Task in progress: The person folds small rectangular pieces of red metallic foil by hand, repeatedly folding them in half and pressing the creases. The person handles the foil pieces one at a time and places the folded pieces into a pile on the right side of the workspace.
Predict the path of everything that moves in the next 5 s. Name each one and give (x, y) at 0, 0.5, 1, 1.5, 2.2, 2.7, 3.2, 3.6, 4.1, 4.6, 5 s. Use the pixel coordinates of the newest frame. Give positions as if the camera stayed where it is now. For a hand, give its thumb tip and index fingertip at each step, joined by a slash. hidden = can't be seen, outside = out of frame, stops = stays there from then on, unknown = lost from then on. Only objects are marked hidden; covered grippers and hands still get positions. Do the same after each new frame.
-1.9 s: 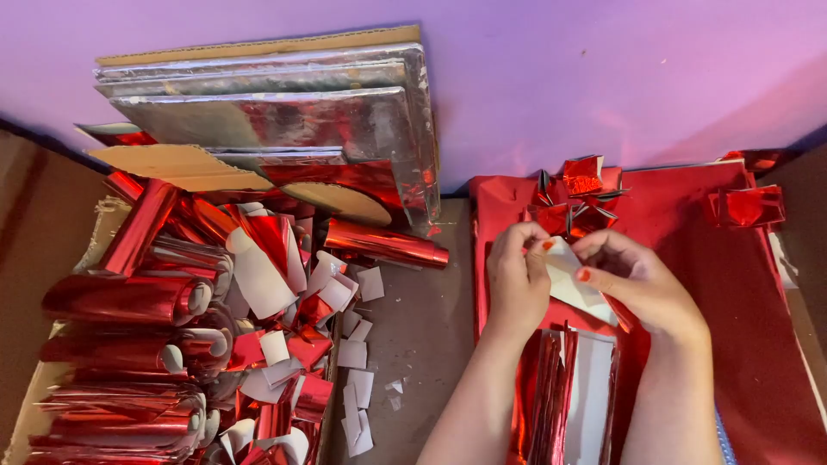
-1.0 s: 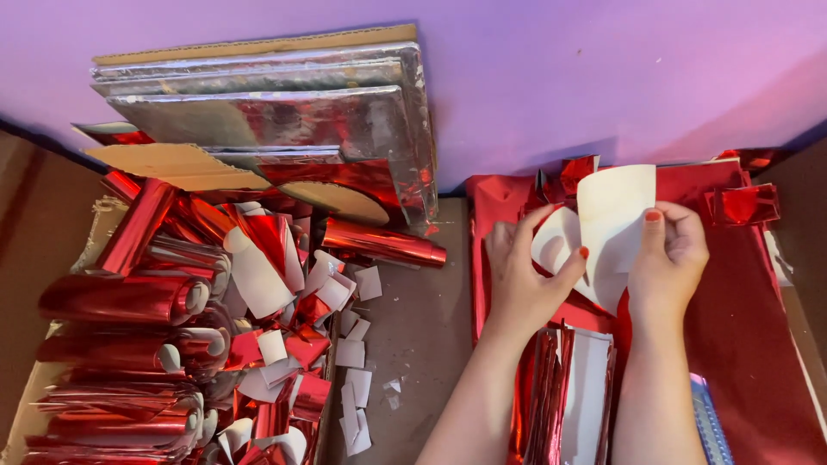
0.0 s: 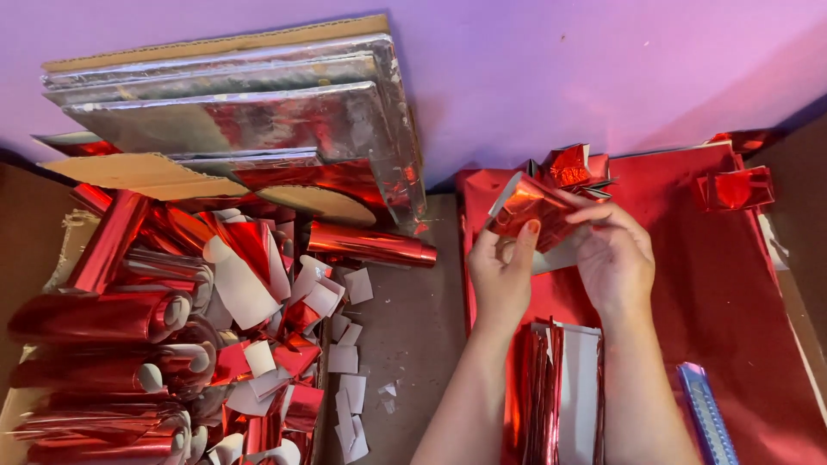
red foil piece with white back: (536, 213) (548, 222) (559, 226) (537, 225) (551, 231) (526, 225) (534, 223) (533, 246) (526, 212) (562, 208) (560, 211)
left hand: (537, 222)/(527, 206) (532, 226)/(513, 207) (532, 233)/(531, 213) (508, 228)/(502, 211) (522, 227)/(523, 210) (493, 229)/(487, 212) (503, 225)/(497, 208) (509, 221)/(504, 202) (511, 225)/(504, 204) (536, 230)/(527, 211) (529, 229)/(522, 212)
right hand: (590, 225)/(569, 215) (558, 217)/(556, 218) (553, 225)/(554, 217) (552, 233)/(556, 248) (585, 210)/(570, 247) (537, 231)/(538, 267) (544, 238)/(537, 229) (559, 247)/(549, 230) (547, 234)/(547, 203) (560, 220)/(561, 227) (544, 232)/(552, 243)

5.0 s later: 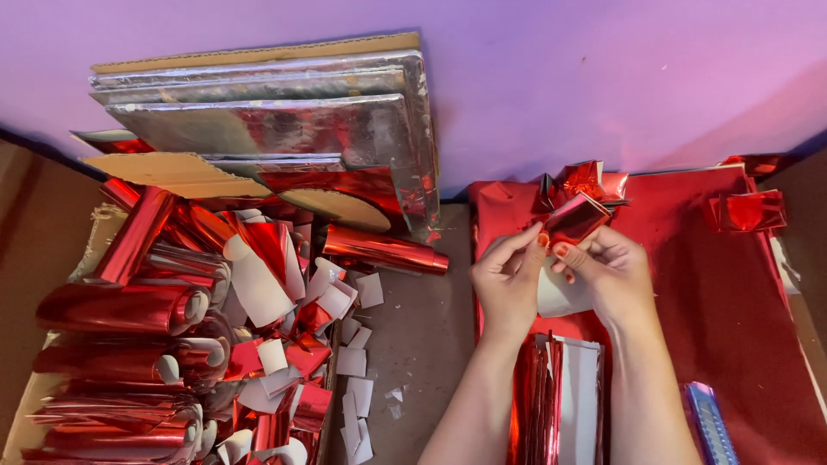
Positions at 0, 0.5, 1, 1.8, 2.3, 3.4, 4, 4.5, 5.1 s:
red foil piece with white back: (574, 223) (582, 234) (561, 231) (546, 224) (559, 240) (566, 242) (558, 243) (660, 235) (689, 207)
red foil piece with white back: (565, 293) (565, 293) (565, 293) (565, 293) (565, 293) (565, 293) (565, 293) (597, 288) (542, 238)
left hand: (542, 239)/(536, 223) (556, 253)/(551, 233) (538, 254)/(534, 220) (537, 237)/(529, 221) (550, 239)/(543, 220) (562, 241)/(557, 226) (549, 243)/(544, 233) (583, 286)/(579, 251) (496, 232)/(503, 238)
right hand: (557, 243)/(564, 254) (615, 218)/(595, 240) (576, 239)/(572, 235) (565, 243)/(550, 235) (559, 249)/(563, 245) (576, 228)/(578, 250) (558, 246)/(566, 255) (654, 223)/(675, 201) (701, 256)/(660, 208)

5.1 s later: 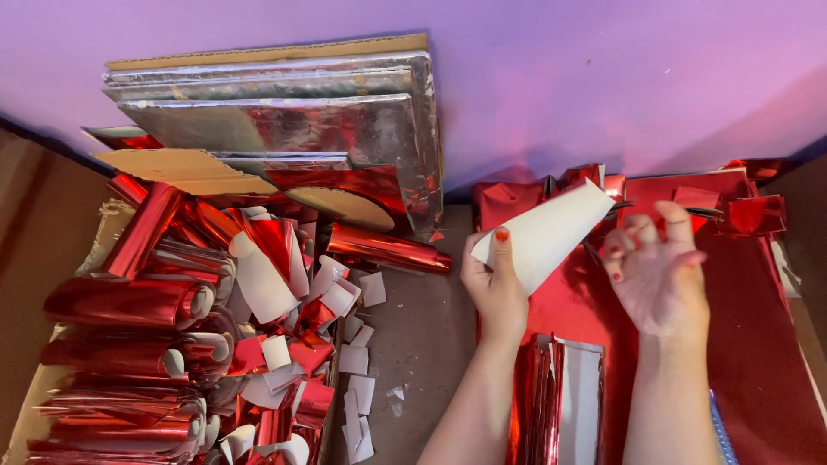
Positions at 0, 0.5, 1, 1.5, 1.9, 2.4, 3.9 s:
red foil piece with white back: (545, 235) (546, 236) (538, 230) (565, 244) (550, 241) (553, 243) (549, 233)
left hand: (499, 233)/(505, 238) (505, 233)/(507, 216) (521, 230)/(521, 218) (547, 235)/(542, 219) (527, 233)/(524, 218) (531, 234)/(529, 219) (504, 228)/(507, 207)
right hand: (702, 257)/(662, 210) (578, 231)/(574, 217) (570, 234)/(580, 203) (567, 243)/(568, 230) (551, 247)/(555, 253) (578, 230)/(578, 250) (577, 240)/(571, 225)

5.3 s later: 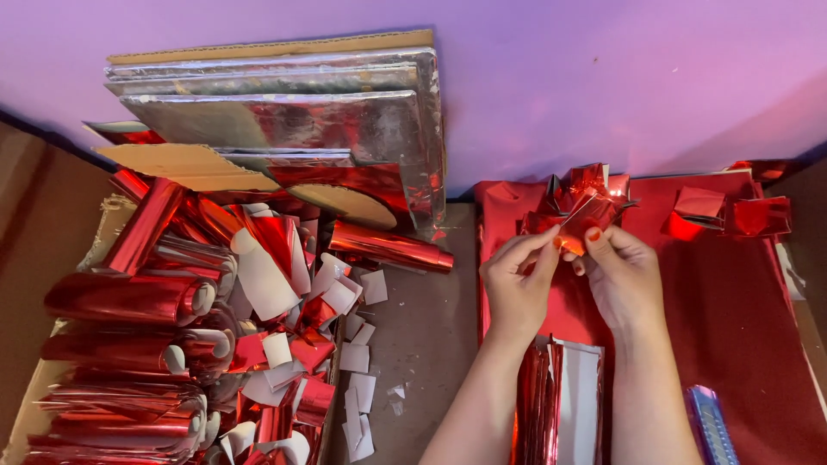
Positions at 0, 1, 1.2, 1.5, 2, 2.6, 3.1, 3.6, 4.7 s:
red foil piece with white back: (583, 222) (562, 220) (556, 218) (563, 232) (558, 248) (548, 238) (570, 226) (567, 241) (636, 226)
left hand: (552, 243)/(557, 227) (540, 252)/(536, 221) (539, 255)/(533, 217) (544, 248)/(540, 213) (541, 239)/(544, 222) (540, 232)/(528, 214) (564, 238)/(549, 219) (553, 240)/(556, 228) (590, 346)/(612, 347)
right hand: (585, 227)/(583, 248) (565, 238)/(563, 262) (567, 236)/(557, 256) (573, 243)/(577, 232) (574, 251)/(575, 234) (567, 242)/(567, 232) (574, 237)/(576, 228) (578, 233)/(578, 236) (670, 222)/(651, 204)

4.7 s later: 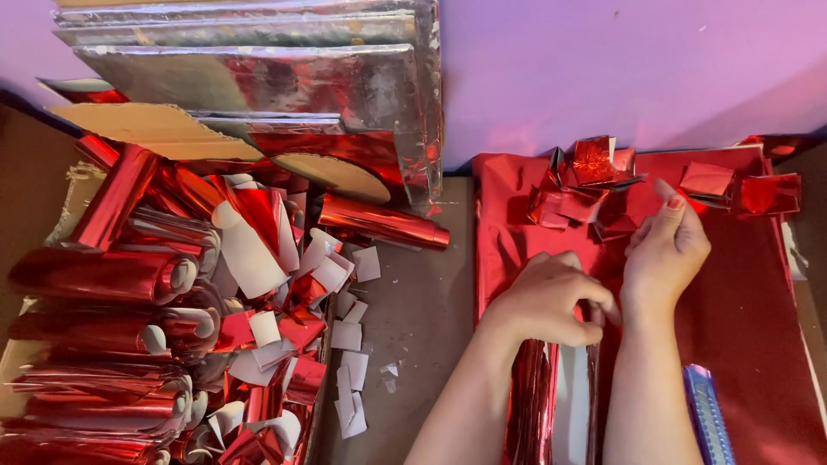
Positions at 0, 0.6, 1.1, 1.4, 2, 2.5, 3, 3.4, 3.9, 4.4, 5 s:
red foil piece with white back: (576, 355) (568, 259) (596, 172) (609, 173) (631, 251) (566, 225) (601, 214) (599, 215) (575, 211) (572, 215) (573, 204)
left hand: (589, 328)/(612, 329) (514, 218)/(527, 204) (523, 216)/(512, 190) (557, 215)/(517, 178) (593, 243)/(590, 217) (554, 228)/(526, 195) (577, 225)/(549, 182) (576, 221)/(575, 198) (558, 214)/(551, 190) (547, 216)/(540, 193) (557, 203)/(543, 181)
right hand: (680, 200)/(659, 180) (587, 237)/(573, 222) (606, 205)/(600, 196) (619, 209)/(631, 194) (646, 251)/(644, 221) (603, 242)/(575, 207) (597, 220)/(604, 201) (590, 220)/(600, 215) (584, 220)/(586, 227) (589, 222)/(586, 219) (603, 216)/(592, 203)

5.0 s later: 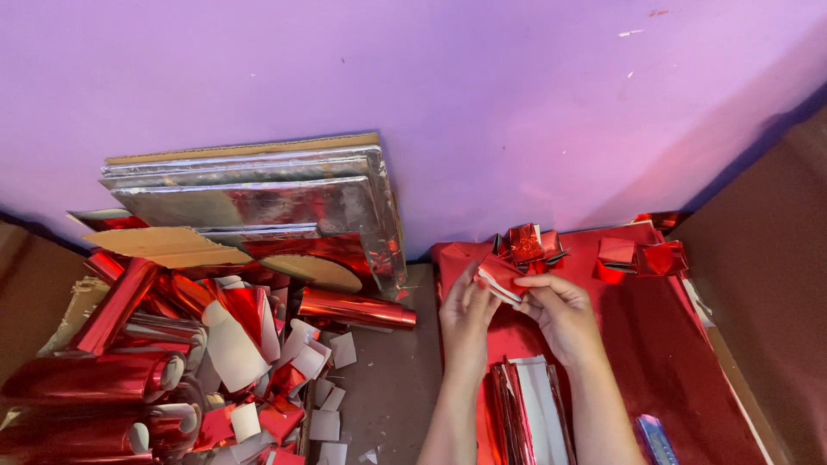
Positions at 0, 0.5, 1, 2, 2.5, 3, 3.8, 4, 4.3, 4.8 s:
red foil piece with white back: (501, 279) (505, 279) (521, 269) (526, 282) (508, 295) (509, 293) (504, 283) (504, 283) (508, 289) (519, 294)
left hand: (485, 279)/(477, 263) (493, 290)/(490, 270) (495, 286)/(497, 271) (504, 297)/(509, 277) (493, 295)/(490, 274) (486, 288)/(494, 264) (496, 286)/(492, 281) (496, 288)/(491, 282) (495, 292)/(494, 284) (508, 298)/(510, 289)
right hand: (528, 287)/(518, 277) (515, 298)/(514, 285) (508, 294)/(508, 276) (548, 270)/(536, 296) (518, 303)/(511, 294) (530, 295)/(523, 287) (512, 290)/(513, 287) (514, 287)/(510, 288) (516, 292)/(512, 296) (525, 284)/(526, 297)

